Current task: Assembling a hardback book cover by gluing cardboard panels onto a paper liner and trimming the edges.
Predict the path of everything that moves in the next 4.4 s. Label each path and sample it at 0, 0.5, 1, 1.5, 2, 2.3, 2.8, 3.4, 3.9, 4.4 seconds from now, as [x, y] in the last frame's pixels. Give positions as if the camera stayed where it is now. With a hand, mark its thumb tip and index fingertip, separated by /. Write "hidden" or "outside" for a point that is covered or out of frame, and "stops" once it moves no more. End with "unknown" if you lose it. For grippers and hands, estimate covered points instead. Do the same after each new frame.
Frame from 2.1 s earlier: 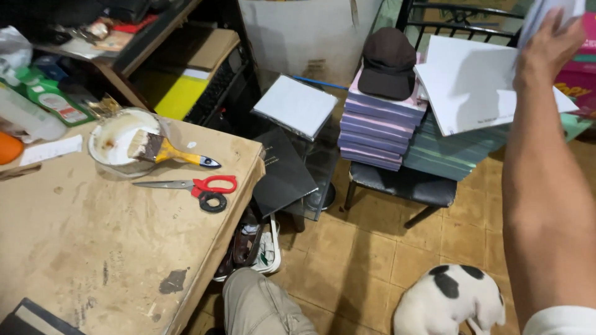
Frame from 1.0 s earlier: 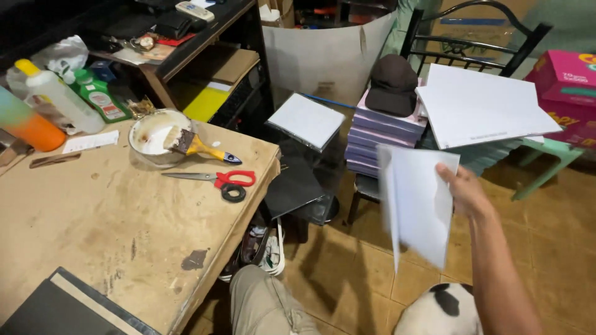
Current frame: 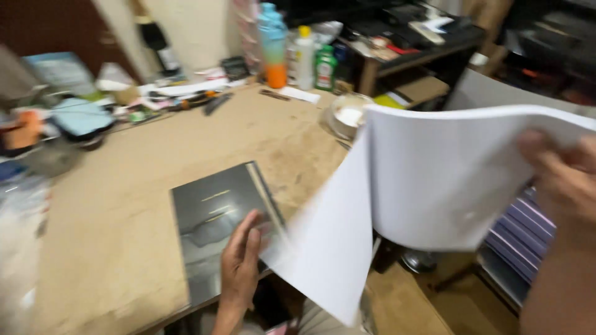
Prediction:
white block of book pages: [410, 191] [265, 233] [257, 224] [267, 230] [264, 239] [261, 232] [351, 231] [272, 219] [232, 217] [236, 217]
black hardback cover with gold lettering: [222, 228] [222, 228] [222, 228] [222, 228] [222, 228] [196, 196] [247, 222] [185, 255] [177, 250] [172, 242]
left hand: [256, 234]/[256, 214] [237, 254]/[226, 238] [294, 226]/[285, 211] [250, 236]/[250, 224] [233, 228]/[229, 212] [213, 211]/[211, 197] [207, 170]/[203, 177] [97, 164]/[113, 150] [108, 166]/[125, 150] [117, 182]/[138, 165]
right hand: [525, 132]/[532, 157] [330, 288]/[308, 280] [346, 291]/[338, 290] [328, 273]/[319, 266] [321, 244]/[299, 271] [298, 248]/[293, 243] [388, 246]/[384, 235] [302, 214]/[317, 213] [258, 213]/[256, 204] [268, 207]/[276, 196]

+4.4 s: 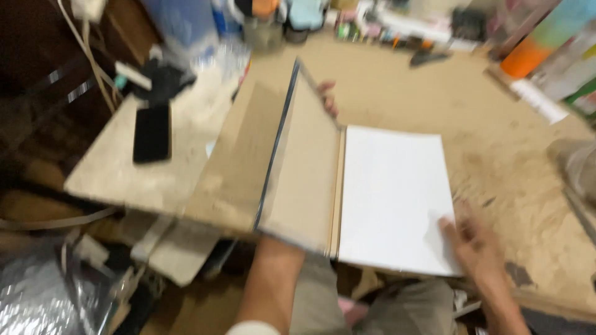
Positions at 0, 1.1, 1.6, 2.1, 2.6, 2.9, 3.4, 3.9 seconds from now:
black hardback cover with gold lettering: [307, 172] [407, 199] [400, 203] [399, 203] [423, 235] [423, 293] [416, 304] [409, 213]
left hand: [304, 93]/[326, 85] [425, 131]/[391, 133] [366, 133]/[352, 114] [356, 160]/[349, 161] [353, 202]/[360, 184] [365, 165]/[369, 182] [358, 204]/[348, 164] [309, 158]/[306, 149]
right hand: [445, 220]/[452, 209] [488, 215]/[453, 206] [430, 227]/[450, 208] [446, 223]/[452, 207] [471, 265]/[451, 265] [453, 311]/outside [447, 325]/[426, 306] [445, 327]/[423, 285]

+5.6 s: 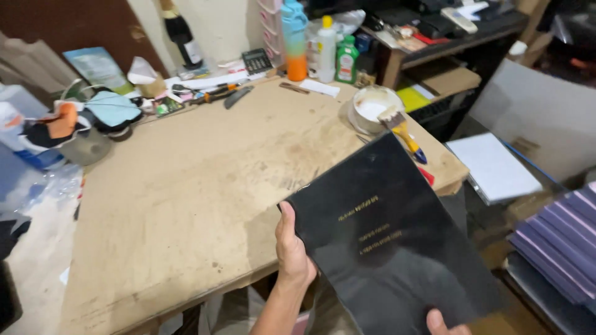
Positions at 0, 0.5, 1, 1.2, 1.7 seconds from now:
black hardback cover with gold lettering: [386, 237] [369, 251] [378, 248] [407, 242] [498, 295]
left hand: [283, 204]/[315, 193] [274, 192]/[303, 182] [318, 200]/[319, 185] [352, 274]/[363, 262] [415, 322]/[411, 307]

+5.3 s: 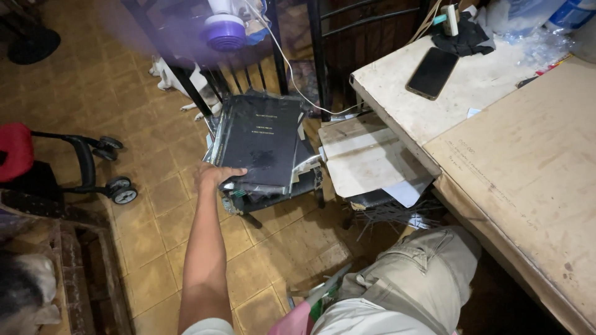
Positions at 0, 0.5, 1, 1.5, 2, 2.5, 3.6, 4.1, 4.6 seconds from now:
black hardback cover with loose plastic film: [261, 141] [285, 145] [438, 278] outside outside outside outside outside outside
left hand: [242, 170]/[206, 165] [271, 173]/[268, 178] [366, 239]/[371, 238] [534, 275]/[534, 273] outside/[577, 312] [569, 213]/[587, 209] [527, 171]/[532, 170] [549, 150]/[556, 146] [574, 133]/[592, 131]

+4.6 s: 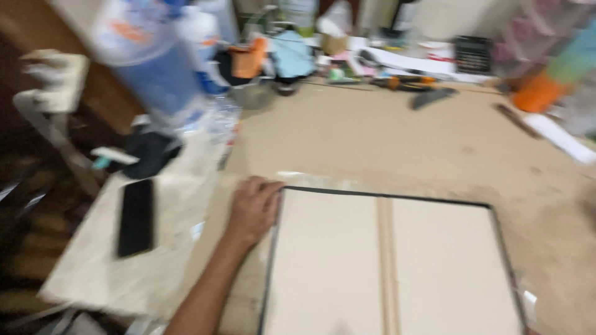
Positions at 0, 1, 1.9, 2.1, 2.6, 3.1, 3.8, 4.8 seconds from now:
black hardback cover with loose plastic film: [386, 265] [390, 293] [395, 301] [394, 298] [399, 302] [396, 301] [396, 306] [395, 295]
left hand: [276, 194]/[284, 185] outside outside [254, 323]/[237, 303] [260, 274]/[264, 250] [260, 275]/[266, 249] [257, 279]/[272, 252] [268, 256]/[268, 235]

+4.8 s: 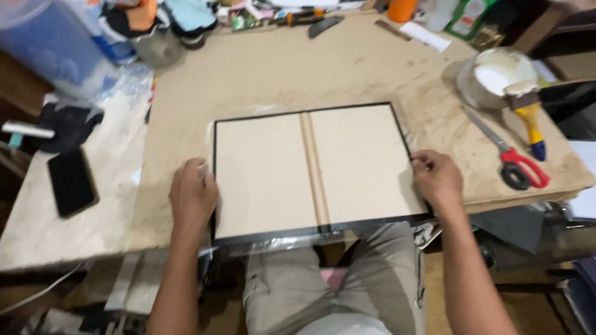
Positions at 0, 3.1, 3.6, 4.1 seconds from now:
red and black handled scissors: [508, 155] hidden hidden [490, 164]

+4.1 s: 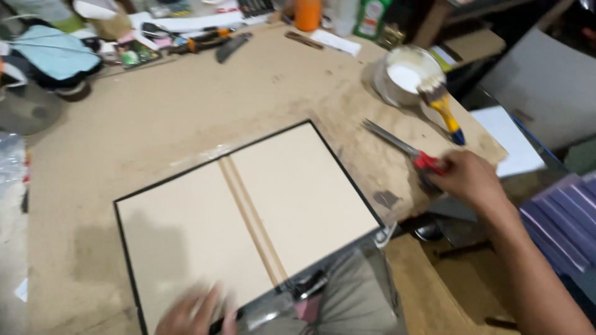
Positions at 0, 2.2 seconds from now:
black hardback cover with loose plastic film: [251, 223] [226, 251]
red and black handled scissors: [419, 158] outside
left hand: [227, 307]/[213, 288] outside
right hand: [430, 177]/[445, 180] outside

